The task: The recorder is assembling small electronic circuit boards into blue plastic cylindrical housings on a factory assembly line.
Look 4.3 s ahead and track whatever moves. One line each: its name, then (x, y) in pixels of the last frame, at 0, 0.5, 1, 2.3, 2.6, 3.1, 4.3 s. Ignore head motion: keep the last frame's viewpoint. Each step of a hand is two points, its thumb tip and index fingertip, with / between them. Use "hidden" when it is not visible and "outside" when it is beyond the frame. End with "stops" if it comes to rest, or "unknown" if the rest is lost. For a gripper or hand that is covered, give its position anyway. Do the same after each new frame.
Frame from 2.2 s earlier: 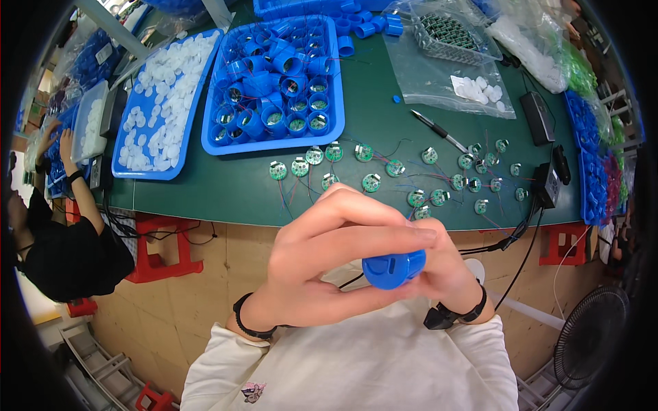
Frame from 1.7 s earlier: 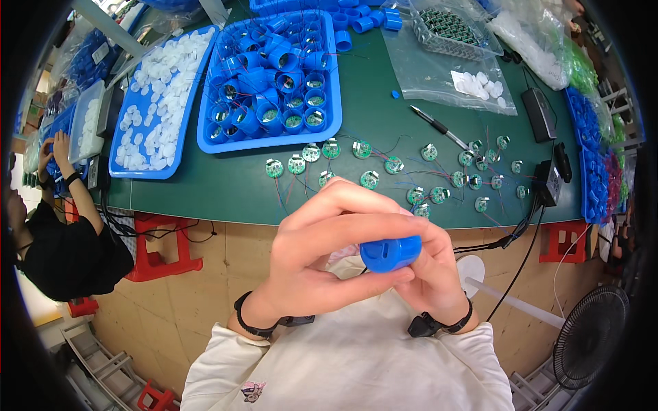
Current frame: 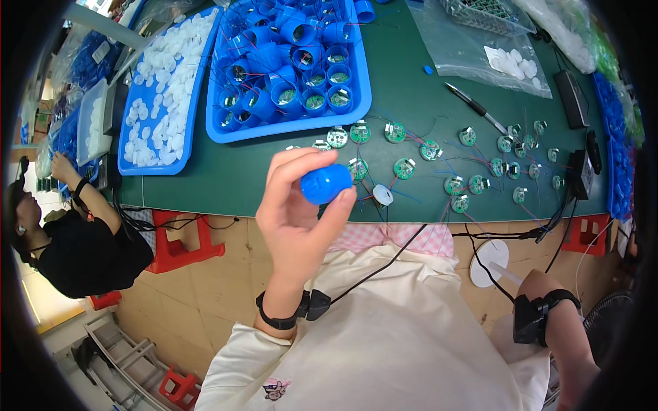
blue cylindrical housing: (326, 184) (315, 185) (306, 188) (377, 216) (378, 214) (386, 240) (441, 283)
round circuit board with white disc: (382, 194) (382, 194) (382, 194) (438, 211) (438, 218) (438, 225) hidden
white earbud: hidden hidden (463, 163) (429, 91) stops
left hand: (350, 193)/(329, 155) (340, 195)/(319, 157) (329, 202)/(306, 160) (421, 230)/(413, 191) (421, 234)/(415, 183) (410, 274)/(383, 216) (446, 291)/(449, 252)

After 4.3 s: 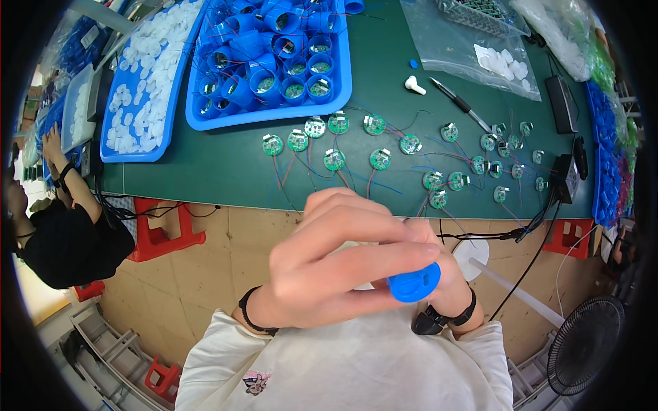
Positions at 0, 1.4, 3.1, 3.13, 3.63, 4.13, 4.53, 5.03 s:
blue cylindrical housing: (353, 5) (353, 5) (353, 5) (353, 5) (353, 5) (357, 7) outside (455, 171)
round circuit board with white disc: (379, 159) (379, 159) (379, 159) (379, 159) (378, 157) (433, 170) (504, 183) (503, 197)
left hand: (420, 288)/(422, 248) (409, 287)/(417, 254) outside (310, 12)/outside (389, 66)/(399, 55) (351, 8)/outside outside (462, 153)/(482, 134)
right hand: (418, 246)/(394, 244) (433, 276)/(389, 257) (454, 213)/(438, 207) (456, 212)/(441, 206) (379, 173)/(388, 153) (433, 184)/(450, 173) (497, 186)/(511, 166) (501, 216)/(520, 195)

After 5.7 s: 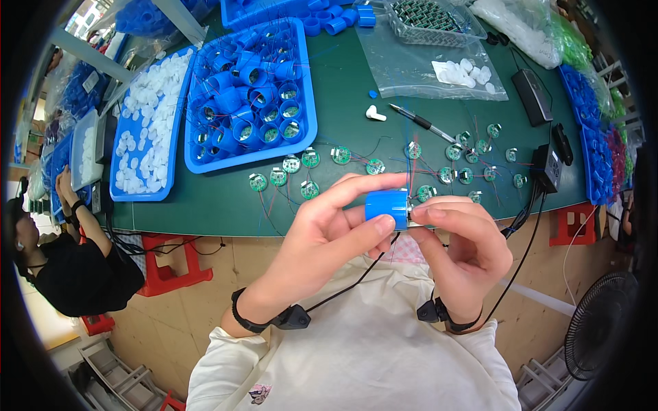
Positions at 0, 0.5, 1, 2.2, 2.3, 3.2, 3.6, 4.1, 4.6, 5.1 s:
blue cylindrical housing: (387, 209) (391, 240) (399, 279) (383, 293) (383, 298) hidden hidden hidden hidden hidden
round circuit board with white disc: (309, 189) (309, 189) (309, 189) (309, 189) (309, 189) (309, 189) (309, 189) (309, 189) (392, 165) (439, 161)
left hand: (389, 216)/(397, 178) (393, 262)/(398, 210) (414, 311)/(402, 238) (367, 292)/(372, 262) (375, 293)/(375, 265) (323, 23)/(314, 8) (340, 34)/(336, 19) (355, 37)/(360, 22) outside (309, 155)/(354, 160)
right hand: (415, 231)/(431, 206) (403, 253)/(408, 226) (414, 280)/(403, 265) (402, 290)/(364, 292) (404, 297)/(359, 294) (415, 229)/(396, 223) (396, 225)/(387, 218) (315, 200)/(316, 181) (402, 170)/(400, 142) (426, 185)/(450, 144)

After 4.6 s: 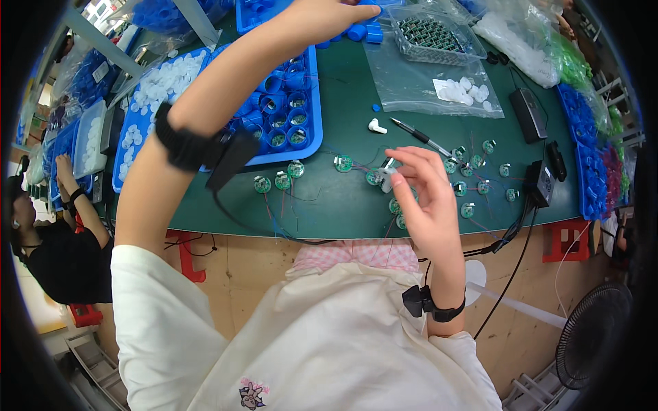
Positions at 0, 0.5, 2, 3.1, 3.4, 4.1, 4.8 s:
blue cylindrical housing: hidden (345, 191) (359, 250) (370, 283) (369, 281) (370, 288) (364, 285)
round circuit board with white disc: (388, 175) (428, 170) hidden hidden hidden hidden hidden
left hand: (376, 12)/(358, 5) (315, 160)/(354, 168) (380, 260)/(355, 225) (379, 275)/(373, 252) (384, 273)/(361, 253) (393, 274)/(364, 251) (367, 266)/(349, 261)
right hand: (397, 179)/(396, 154) (418, 193)/(441, 156) (388, 263)/(378, 236) (403, 272)/(360, 259) (393, 267)/(346, 263) (367, 271)/(355, 283) (384, 281)/(352, 270)

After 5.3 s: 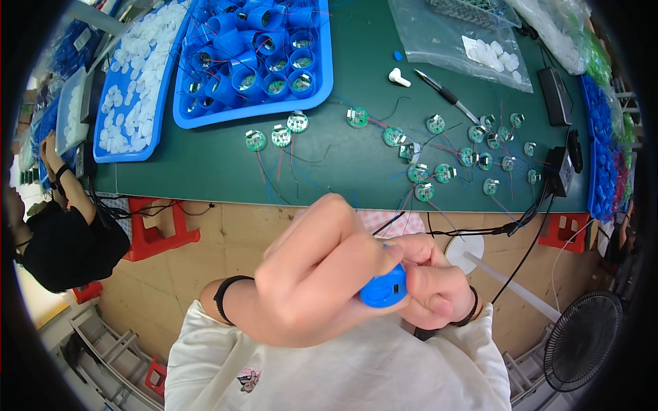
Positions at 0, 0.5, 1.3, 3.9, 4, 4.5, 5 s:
blue cylindrical housing: (383, 285) (378, 267) (226, 23) hidden hidden hidden hidden
white earbud: (398, 77) (398, 77) (398, 77) (393, 50) stops
left hand: (388, 264)/(369, 262) (399, 264)/(369, 244) (261, 32)/(241, 4) (375, 186)/(375, 161) (379, 188)/(380, 167) (381, 189)/(378, 176) (386, 191)/(377, 173)
right hand: (407, 276)/(365, 262) (398, 253)/(359, 253) (444, 221)/(413, 218) (392, 61)/(396, 53) (392, 63)/(397, 56) unknown

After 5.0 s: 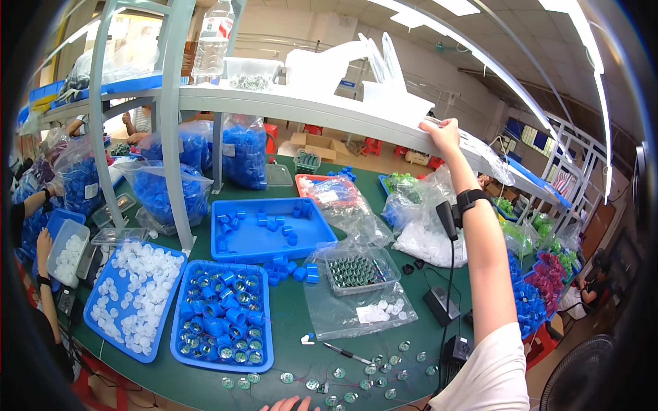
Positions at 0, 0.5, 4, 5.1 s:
white earbud: (306, 340) (306, 340) (306, 340) (299, 305)
white earbud case: (433, 122) (425, 186) hidden hidden
left hand: (314, 409)/(307, 400) (326, 382)/(323, 363) outside outside/(303, 400)
right hand: (422, 125)/(444, 124) (446, 177)/(423, 184) (380, 272)/(380, 264) (305, 303)/(303, 292)

